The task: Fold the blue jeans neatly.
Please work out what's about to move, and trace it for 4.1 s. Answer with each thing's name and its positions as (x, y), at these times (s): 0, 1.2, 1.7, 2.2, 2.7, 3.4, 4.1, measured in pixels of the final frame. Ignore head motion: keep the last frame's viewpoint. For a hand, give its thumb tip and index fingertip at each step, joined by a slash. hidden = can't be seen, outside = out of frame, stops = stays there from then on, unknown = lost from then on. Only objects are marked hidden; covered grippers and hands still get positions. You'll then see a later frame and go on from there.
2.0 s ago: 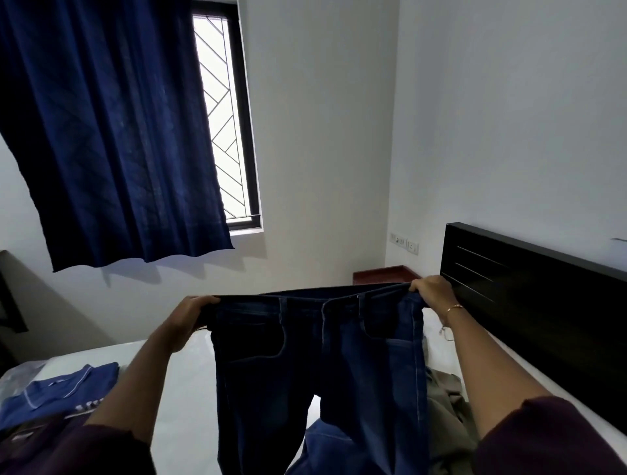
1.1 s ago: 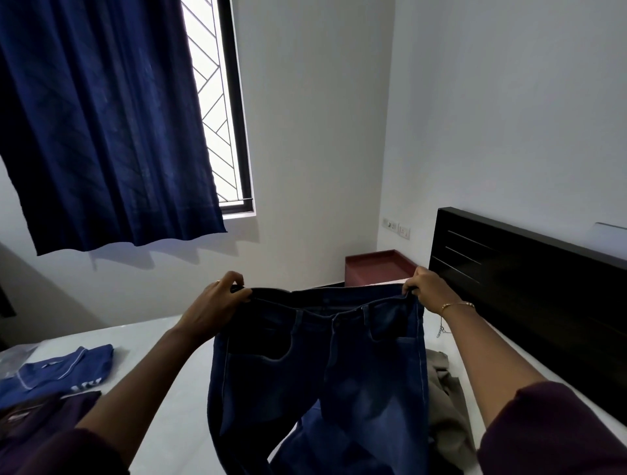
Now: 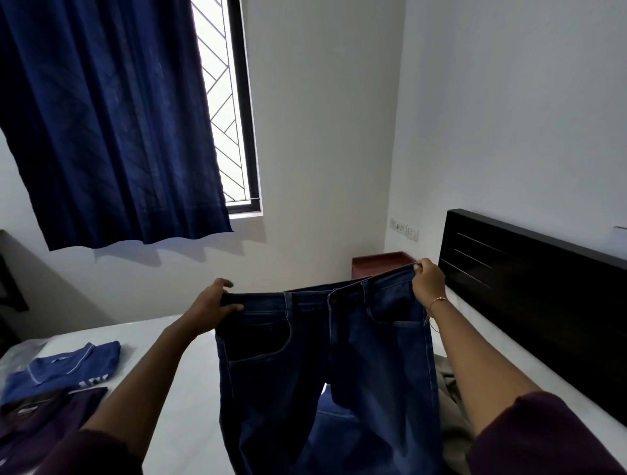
blue jeans: (331, 367) (305, 365) (303, 387) (258, 405) (148, 405) (161, 436) (128, 410)
left hand: (231, 306)/(223, 296) (278, 259)/(286, 263) (269, 279)/(273, 278) (193, 269)/(195, 266) outside outside outside

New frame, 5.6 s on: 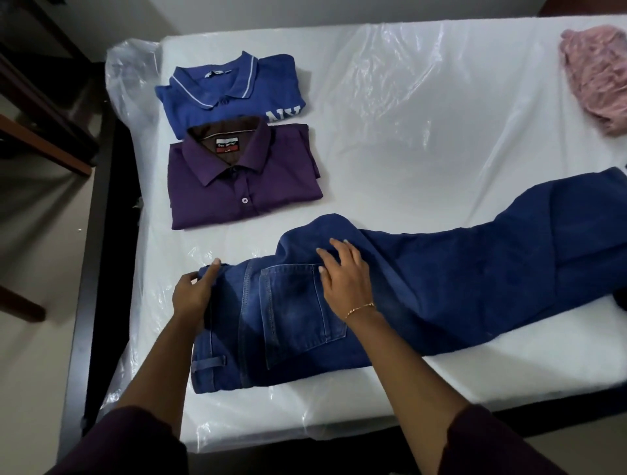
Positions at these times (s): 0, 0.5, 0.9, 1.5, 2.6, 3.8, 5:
blue jeans: (411, 289) (397, 290) (399, 284) (399, 284) (399, 284) (399, 284) (421, 260)
left hand: (211, 260)/(208, 275) (171, 263)/(168, 274) (225, 264)/(212, 255) (390, 297)/(375, 264) (544, 267)/(539, 231) outside (560, 182)/(569, 193)

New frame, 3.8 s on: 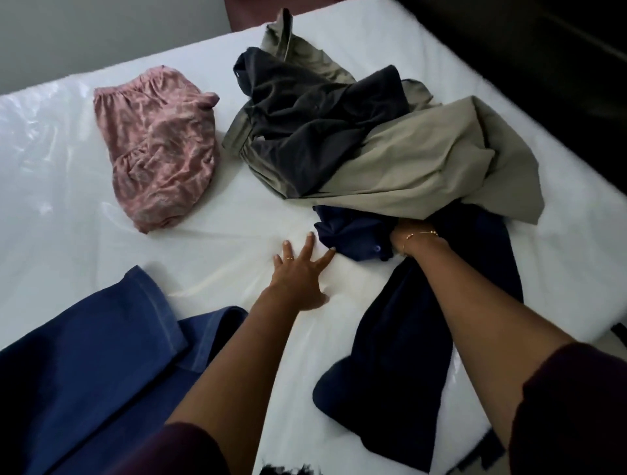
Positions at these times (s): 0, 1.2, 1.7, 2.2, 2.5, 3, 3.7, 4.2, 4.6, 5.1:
blue jeans: (83, 377) outside outside outside outside outside outside outside outside outside
dark blue long-sleeve shirt: (421, 304) (461, 267) stops
left hand: (317, 297)/(323, 246) (52, 354)/(71, 366) (148, 341)/(152, 364) (209, 355)/(215, 331) (230, 377)/(226, 352) (202, 392)/(172, 342) (13, 403)/(78, 391) outside outside outside
right hand: (385, 238)/(388, 226) (241, 313)/(255, 282) (254, 269)/(265, 285) (246, 284)/(250, 277) (245, 276)/(251, 271) (249, 279)/(269, 265) (77, 413)/(96, 387) unknown

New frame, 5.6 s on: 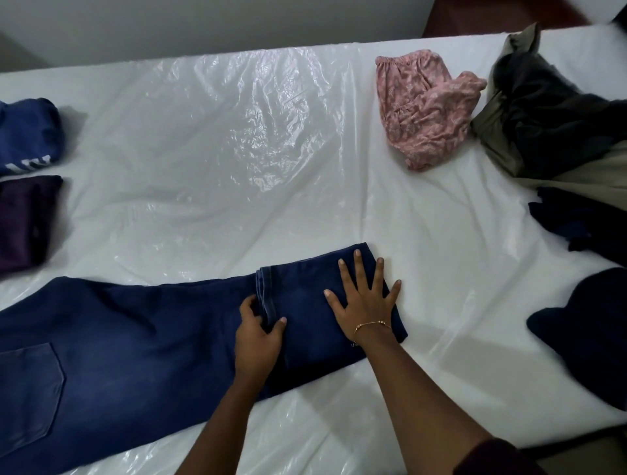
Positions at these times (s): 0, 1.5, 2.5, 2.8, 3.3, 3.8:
blue jeans: (176, 353) (105, 376) (136, 373) (131, 376) (104, 392) (111, 386)
left hand: (277, 321)/(256, 299) (185, 297)/(217, 303) (99, 298)/(78, 270) (104, 300)/(96, 283) (92, 346)/(84, 367) (127, 347)/(132, 319)

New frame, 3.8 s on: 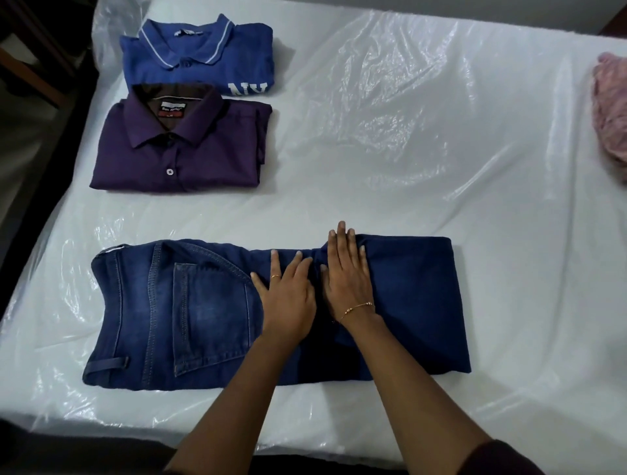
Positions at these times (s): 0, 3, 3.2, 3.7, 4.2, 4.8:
blue jeans: (279, 313) (210, 310) (205, 315) (202, 314) (196, 312) (180, 261)
left hand: (297, 283)/(302, 258) (125, 326)/(116, 329) (100, 336)/(103, 329) (86, 321)/(95, 326) (107, 313)/(104, 325) (70, 245)/(77, 249)

